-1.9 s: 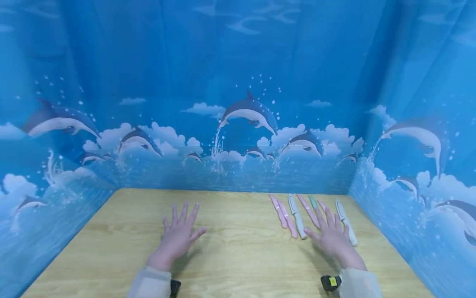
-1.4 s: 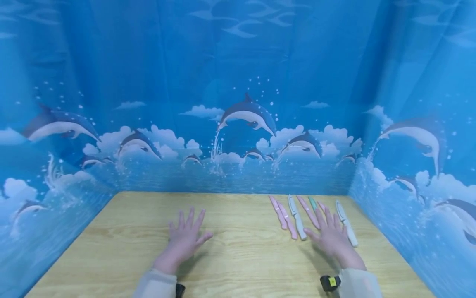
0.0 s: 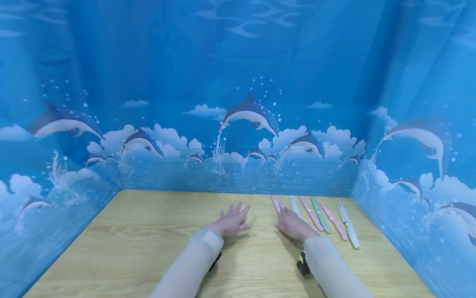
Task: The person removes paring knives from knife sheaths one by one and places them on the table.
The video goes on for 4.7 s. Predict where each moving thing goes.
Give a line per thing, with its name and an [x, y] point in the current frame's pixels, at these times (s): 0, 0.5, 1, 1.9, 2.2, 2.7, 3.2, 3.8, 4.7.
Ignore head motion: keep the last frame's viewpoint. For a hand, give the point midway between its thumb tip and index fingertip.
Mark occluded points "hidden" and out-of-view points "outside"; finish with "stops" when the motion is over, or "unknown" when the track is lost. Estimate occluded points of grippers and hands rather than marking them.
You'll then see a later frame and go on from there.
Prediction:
pink-handled paring knife: [280, 214] [280, 214] [279, 212] [271, 216] [270, 217] [265, 218] [265, 216] [259, 225] [248, 235]
pink knife sheath: [276, 204] [276, 204] [274, 202] [264, 211] [263, 213] [258, 216] [258, 215] [251, 224] [239, 236]
right hand: [275, 214] [282, 215] [282, 212] [277, 221] [276, 222] [271, 218] [267, 218] [261, 227] [251, 240]

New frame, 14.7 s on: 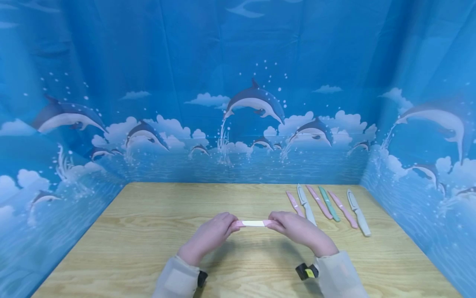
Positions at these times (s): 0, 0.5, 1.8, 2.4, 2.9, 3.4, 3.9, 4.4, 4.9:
pink-handled paring knife: [265, 223] [266, 223] [273, 217] [249, 205] [216, 201] [209, 202] [208, 205] [204, 205] [196, 207]
pink knife sheath: [237, 223] [237, 224] [227, 218] [200, 208] [179, 203] [172, 205] [176, 210] [170, 211] [165, 211]
left hand: [238, 227] [238, 228] [229, 220] [201, 211] [175, 207] [170, 212] [173, 215] [166, 213] [163, 217]
right hand: [268, 227] [268, 227] [275, 221] [252, 210] [217, 205] [209, 208] [209, 212] [204, 214] [195, 218]

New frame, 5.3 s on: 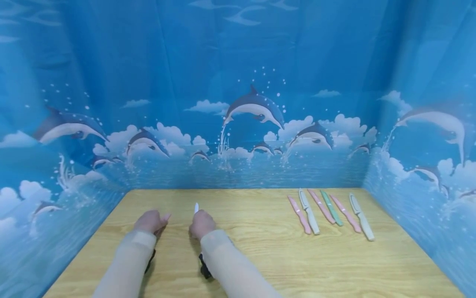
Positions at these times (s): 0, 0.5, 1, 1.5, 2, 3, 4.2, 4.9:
right hand: [195, 226] [198, 216] [218, 197] [247, 192] [275, 198] [297, 207] [301, 212] unknown

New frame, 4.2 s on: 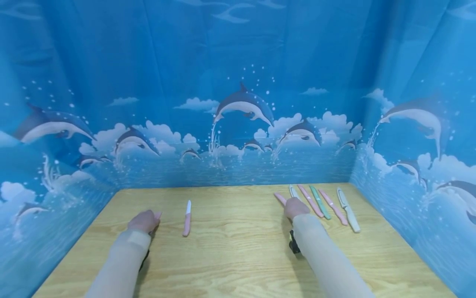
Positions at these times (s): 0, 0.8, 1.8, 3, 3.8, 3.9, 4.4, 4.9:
pink-handled paring knife: [286, 205] hidden [269, 209] [253, 223] [251, 225] stops
pink knife sheath: [280, 199] hidden [258, 203] [236, 221] [239, 225] [239, 226] [241, 227] [242, 228]
left hand: [154, 222] [150, 222] [206, 200] [232, 213] [241, 220] [242, 221] [245, 225] [244, 231]

